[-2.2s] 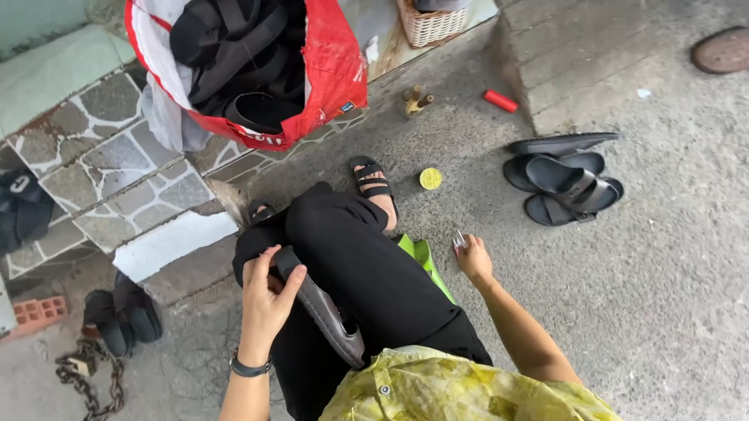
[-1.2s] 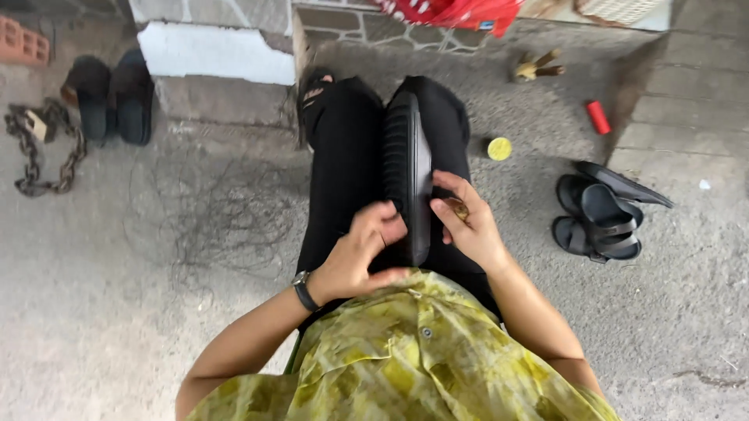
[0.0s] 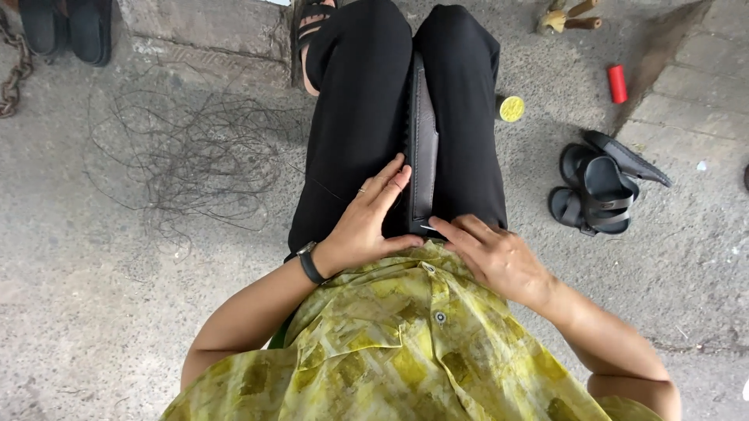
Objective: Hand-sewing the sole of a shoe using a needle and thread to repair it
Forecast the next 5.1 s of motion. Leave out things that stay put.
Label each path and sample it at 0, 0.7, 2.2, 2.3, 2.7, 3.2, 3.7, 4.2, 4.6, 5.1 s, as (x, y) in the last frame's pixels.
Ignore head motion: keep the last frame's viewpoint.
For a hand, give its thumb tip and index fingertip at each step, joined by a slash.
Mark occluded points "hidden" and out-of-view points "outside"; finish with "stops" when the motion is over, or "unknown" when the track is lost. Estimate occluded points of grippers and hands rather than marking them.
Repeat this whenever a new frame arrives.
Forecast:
black sewing thread: hidden hidden (454, 216) (473, 216) (483, 219) (331, 217) (331, 217) (357, 220) (378, 223) (404, 227)
left hand: (425, 246)/(411, 166) (423, 252)/(413, 171) (382, 234)/(377, 233) (382, 233)/(378, 236) (355, 219)/(364, 212) (427, 242)/(416, 179) (421, 244)/(417, 184) (422, 245)/(416, 188) (408, 238)/(392, 227) (409, 236)/(405, 210)
right hand: (449, 245)/(432, 220) (458, 242)/(439, 227) (697, 193)/(701, 185) unknown

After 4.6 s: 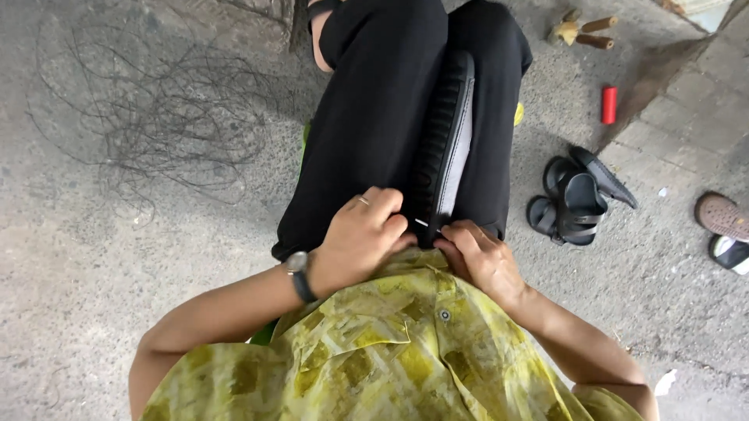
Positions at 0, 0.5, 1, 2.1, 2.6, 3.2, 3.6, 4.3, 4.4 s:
dark slide sandal with grey-brown strap: (448, 149) (447, 153) (453, 148) (457, 155) (465, 135) (460, 123) (460, 126) (451, 126) (448, 125)
wooden-handled sewing awl: (438, 230) (440, 233) (483, 246) hidden (477, 263) (449, 222) (443, 221) hidden hidden
black sewing thread: (389, 225) (414, 232) (448, 235) (347, 224) (381, 202) (419, 178) (426, 173) (354, 149) (354, 149)
left hand: (417, 243)/(402, 231) (415, 240)/(415, 213) (445, 254)/(444, 243) (443, 258)/(443, 191) (429, 201)/(439, 220) (393, 140)/(414, 112) (433, 235)/(433, 181) (431, 234)/(428, 184) (431, 234)/(427, 184)
right hand: (437, 244)/(442, 231) (449, 247)/(443, 230) (459, 265)/(469, 220) (699, 233)/(712, 243) (465, 261)/(452, 253) (475, 232)/(451, 212) (472, 232)/(447, 217) (466, 235)/(443, 217) (459, 235)/(437, 216)

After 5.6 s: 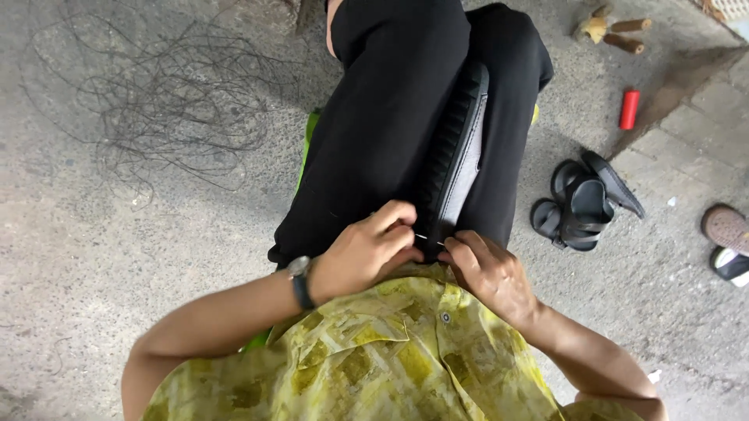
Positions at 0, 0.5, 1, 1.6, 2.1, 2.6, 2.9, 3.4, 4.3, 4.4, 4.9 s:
dark slide sandal with grey-brown strap: (456, 160) (461, 161) (466, 162) (472, 166) (461, 156) (462, 159) (466, 168) (459, 169) (463, 161) (463, 157) (467, 165)
wooden-handled sewing awl: (442, 244) (437, 239) (456, 255) (470, 259) (454, 244) (442, 238) (444, 248) hidden hidden hidden (465, 256)
black sewing thread: (413, 230) (418, 232) (350, 224) (436, 255) (410, 190) (358, 170) (375, 197) (352, 180) (353, 221) (356, 221) (347, 221)
left hand: (424, 259)/(413, 239) (422, 252)/(421, 224) (437, 265)/(431, 263) (429, 254)/(418, 260) (413, 140)/(390, 148) (437, 253)/(440, 202) (435, 267)/(438, 213) (430, 262)/(447, 199) (450, 254)/(454, 229) (448, 251)/(461, 242) (444, 263)/(432, 264)
right hand: (447, 254)/(446, 240) (456, 258)/(445, 237) (473, 267)/(460, 261) (469, 280)/(467, 242) (472, 258)/(451, 234) (462, 258)/(444, 238) (446, 263)/(447, 240) (465, 264)/(448, 240) (506, 261)/(473, 240) (515, 269)/(481, 256) (482, 265)/(471, 263)

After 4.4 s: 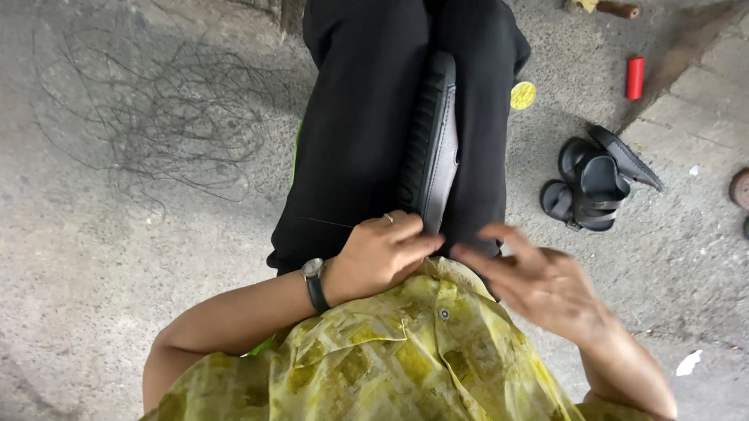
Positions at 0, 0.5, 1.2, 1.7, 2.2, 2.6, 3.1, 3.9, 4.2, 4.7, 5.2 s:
wooden-handled sewing awl: hidden (451, 249) (449, 246) (447, 248) (480, 240) (468, 254) (436, 230) (434, 228) (428, 228) (436, 231) (466, 225)
black sewing thread: (334, 223) (326, 224) (325, 224) (325, 223) (459, 229) (409, 169) (341, 161) (339, 161) (332, 159) (405, 213) (331, 205)
left hand: (429, 245)/(443, 235) (424, 258)/(415, 260) (425, 255)/(414, 261) (425, 256)/(415, 262) (400, 254)/(375, 254) (404, 89)/(428, 145) (418, 241)/(427, 167) (422, 245)/(429, 168) (420, 246)/(430, 172) (406, 238)/(410, 228) (431, 239)/(444, 219)
right hand: (496, 258)/(460, 248) (468, 256)/(457, 256) (470, 251)/(456, 247) (464, 254)/(453, 253) (512, 262)/(499, 228) (455, 258)/(440, 253) (464, 244)/(437, 226) (464, 244)/(436, 226) (441, 241)/(431, 226) (435, 243)/(435, 218) (503, 240)/(471, 229)

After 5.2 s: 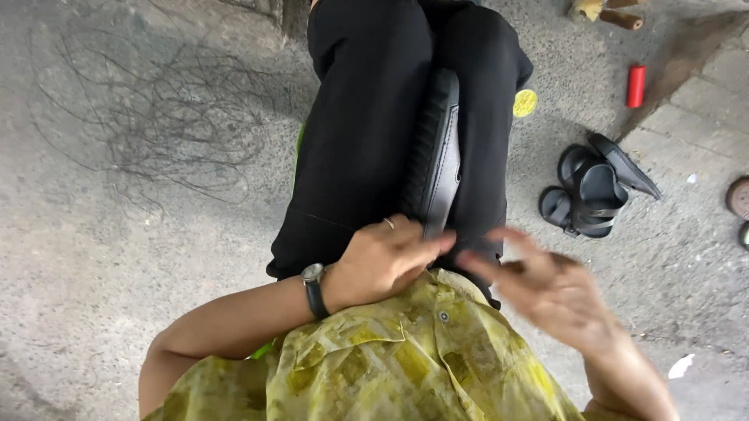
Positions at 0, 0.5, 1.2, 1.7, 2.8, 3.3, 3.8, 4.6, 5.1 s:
wooden-handled sewing awl: (466, 241) (497, 235) (456, 254) (696, 171) (437, 234) (433, 235) hidden hidden (464, 251)
black sewing thread: (331, 221) (454, 250) (431, 252) (451, 244) (333, 166) (401, 224) (416, 233) (452, 235) (420, 186)
left hand: (431, 257)/(445, 237) (426, 264)/(415, 268) (430, 266)/(417, 272) (415, 262)/(402, 253) (421, 254)/(428, 184) (416, 255)/(400, 229) (416, 245)/(417, 219) (415, 253)/(396, 218) (420, 101)/(434, 146)
right hand: (504, 259)/(471, 247) (522, 245)/(512, 235) (470, 260)/(463, 257) (669, 209)/(676, 207) (471, 248)/(439, 229) (440, 248)/(436, 229) (469, 250)/(448, 227) (590, 208)/(596, 193) (454, 242)/(440, 231)

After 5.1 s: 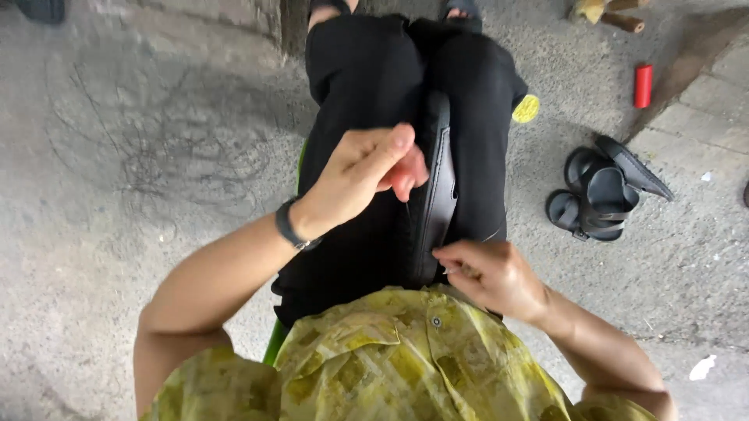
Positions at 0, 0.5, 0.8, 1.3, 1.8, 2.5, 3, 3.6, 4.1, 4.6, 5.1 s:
wooden-handled sewing awl: (459, 269) (434, 245) (420, 239) (426, 243) (453, 253) (445, 268) (457, 257) (460, 264) (435, 236) (429, 237) (429, 235)
black sewing thread: (408, 213) (341, 177) (338, 179) (404, 239) (330, 235) (419, 266) (427, 250) (403, 190) (340, 175) (342, 186) (407, 230)
left hand: (405, 131)/(422, 172) (417, 269)/(419, 205) (419, 266)/(419, 206) (405, 251)/(407, 235) (425, 268)/(426, 264) (425, 271)/(413, 272) (409, 261)/(409, 270) (404, 132)/(417, 183) (416, 257)/(423, 192) (415, 256)/(414, 205) (408, 247)/(405, 223)
right hand: (449, 259)/(435, 249) (468, 256)/(434, 239) (447, 256)/(426, 237) (438, 258)/(430, 240) (470, 265)/(458, 254) (484, 263)/(473, 262) (459, 272)/(457, 231) (448, 257)/(436, 256) (468, 250)/(438, 232) (440, 245)/(434, 231) (446, 248)/(434, 229)

